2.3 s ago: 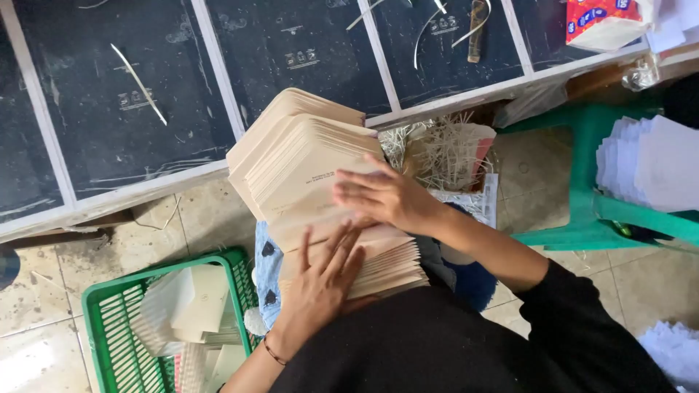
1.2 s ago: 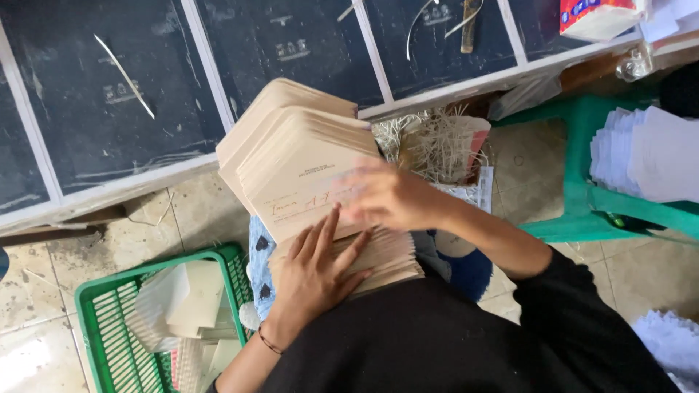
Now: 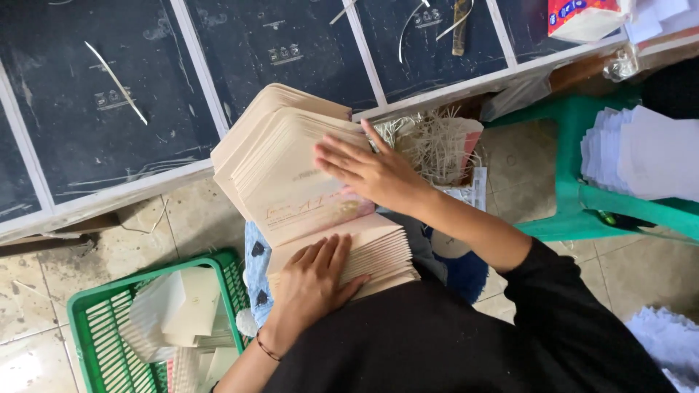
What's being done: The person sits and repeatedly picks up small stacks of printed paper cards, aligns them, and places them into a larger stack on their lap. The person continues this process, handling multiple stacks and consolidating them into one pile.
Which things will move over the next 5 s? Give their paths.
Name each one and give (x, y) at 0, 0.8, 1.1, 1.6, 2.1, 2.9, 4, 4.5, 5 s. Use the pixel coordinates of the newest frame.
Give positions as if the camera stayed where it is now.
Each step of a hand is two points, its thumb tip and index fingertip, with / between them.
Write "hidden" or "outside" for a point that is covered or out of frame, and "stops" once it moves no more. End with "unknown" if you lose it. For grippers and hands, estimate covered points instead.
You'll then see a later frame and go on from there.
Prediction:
left hand: (370, 275)/(347, 237) (371, 272)/(344, 213) (371, 278)/(361, 237) (371, 283)/(357, 240) (373, 282)/(347, 240) (373, 282)/(358, 228) (372, 278)/(352, 234) (376, 283)/(362, 230) (373, 281)/(350, 236)
right hand: (338, 187)/(313, 160) (346, 211)/(373, 211) (336, 202)/(309, 167) (349, 244)/(333, 238) (345, 198)/(324, 195) (349, 236)/(334, 227) (341, 217)/(326, 205) (341, 218)/(325, 210) (336, 203)/(325, 193)

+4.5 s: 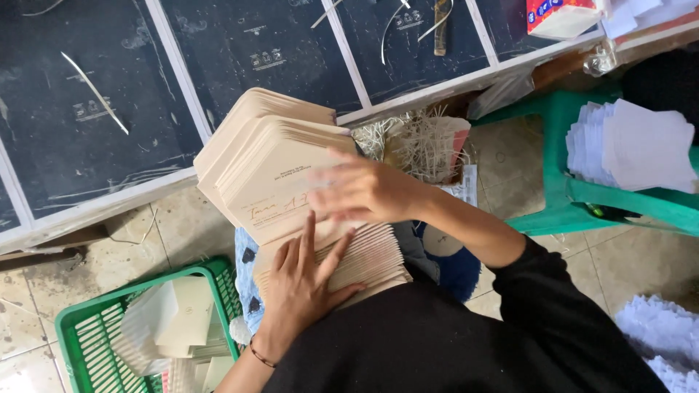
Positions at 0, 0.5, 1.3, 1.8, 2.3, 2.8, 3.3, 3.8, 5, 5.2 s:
left hand: (367, 283)/(351, 231) (364, 282)/(340, 237) (366, 283)/(334, 227) (366, 283)/(341, 225) (366, 284)/(340, 225) (354, 263)/(329, 215) (357, 264)/(333, 226) (359, 265)/(335, 233) (354, 257)/(339, 222) (351, 261)/(330, 228)
right hand: (329, 220)/(312, 212) (323, 205)/(312, 195) (324, 200)/(298, 169) (320, 197)/(294, 169) (322, 194)/(293, 161) (328, 193)/(298, 156) (326, 187)/(297, 151) (325, 181)/(299, 152) (328, 214)/(324, 205) (314, 184)/(294, 158)

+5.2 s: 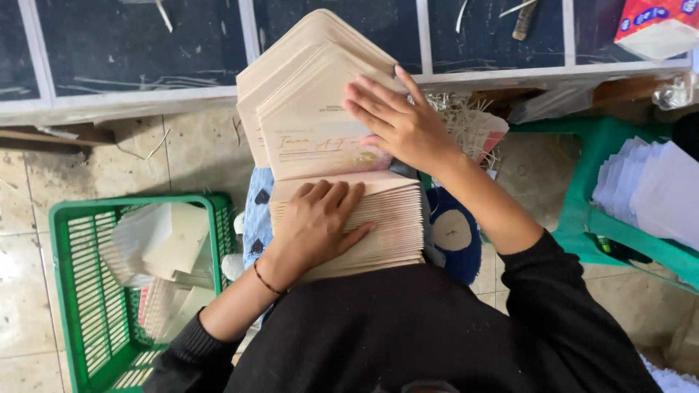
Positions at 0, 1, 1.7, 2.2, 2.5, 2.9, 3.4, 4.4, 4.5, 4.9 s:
left hand: (372, 227)/(361, 189) (380, 227)/(364, 185) (379, 225)/(353, 191) (381, 225)/(351, 189) (382, 227)/(374, 174) (382, 228)/(382, 172) (380, 227)/(359, 189) (384, 228)/(355, 181) (384, 227)/(356, 181) (383, 231)/(361, 184)
right hand: (354, 139)/(343, 105) (369, 177)/(363, 170) (377, 115)/(347, 110) (377, 161)/(355, 154) (365, 136)/(374, 130) (358, 122)/(363, 116) (361, 96)/(358, 80) (375, 108)/(371, 93) (364, 119)/(358, 98) (367, 118)/(355, 95)

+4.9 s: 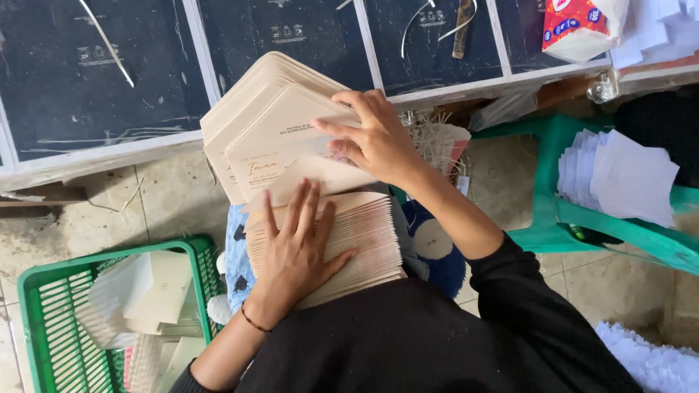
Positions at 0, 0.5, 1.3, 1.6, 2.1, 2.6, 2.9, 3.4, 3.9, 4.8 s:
left hand: (359, 248)/(332, 206) (360, 247)/(339, 205) (355, 242)/(332, 206) (355, 248)/(349, 198) (353, 246)/(331, 198) (355, 247)/(332, 201) (356, 246)/(343, 191) (355, 245)/(325, 184) (348, 245)/(318, 202) (346, 234)/(320, 189)
right hand: (328, 144)/(315, 124) (330, 192)/(341, 189) (334, 158)/(357, 160) (326, 122)/(327, 110) (336, 149)/(316, 125) (334, 145)/(312, 137) (323, 153)/(301, 129) (324, 152)/(301, 121) (321, 158)/(299, 137) (319, 193)/(315, 173)

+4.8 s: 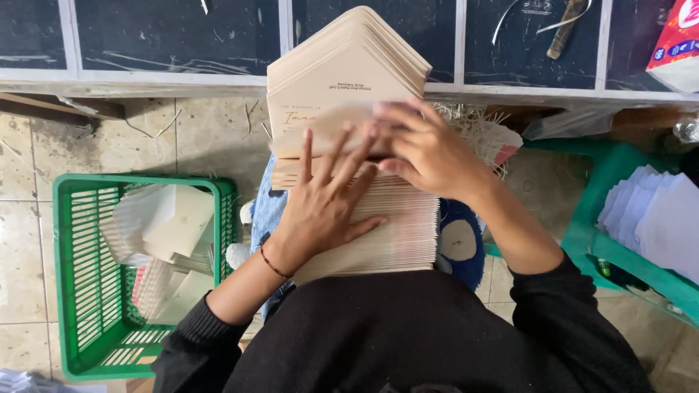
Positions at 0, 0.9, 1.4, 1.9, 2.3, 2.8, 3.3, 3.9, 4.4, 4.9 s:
left hand: (392, 218)/(376, 165) (390, 212)/(382, 159) (391, 211)/(397, 159) (390, 210)/(386, 151) (392, 209)/(390, 154) (391, 210)/(367, 143) (389, 208)/(361, 152) (392, 200)/(365, 157) (391, 204)/(370, 149) (393, 207)/(371, 156)
right hand: (379, 170)/(373, 146) (378, 170)/(361, 149) (377, 143)/(367, 93) (367, 133)/(359, 85) (367, 138)/(355, 93) (370, 142)/(354, 88) (366, 135)/(355, 83) (383, 152)/(367, 97) (365, 103)/(357, 63) (374, 93)/(363, 61)

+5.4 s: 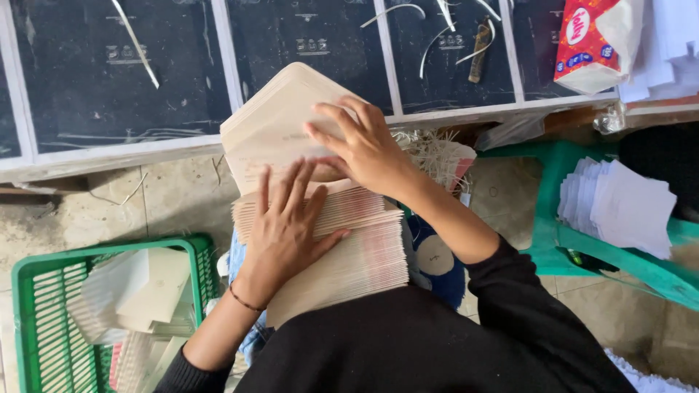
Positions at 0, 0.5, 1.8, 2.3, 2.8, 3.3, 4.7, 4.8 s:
stack of cream printed envelope cards: (317, 196) (311, 191) (316, 190) (315, 190) (314, 191) (314, 195) (325, 231) (324, 232)
left hand: (352, 231)/(324, 189) (346, 231)/(325, 184) (346, 220)/(326, 184) (355, 223)/(326, 182) (355, 223)/(329, 185) (352, 210)/(332, 173) (338, 209)/(315, 165) (341, 205)/(313, 164)
right hand: (317, 158)/(306, 129) (328, 180)/(304, 150) (321, 180)/(307, 140) (330, 193)/(319, 156) (333, 189)/(314, 156) (338, 178)/(313, 145) (325, 168)/(320, 166) (329, 171)/(323, 169)

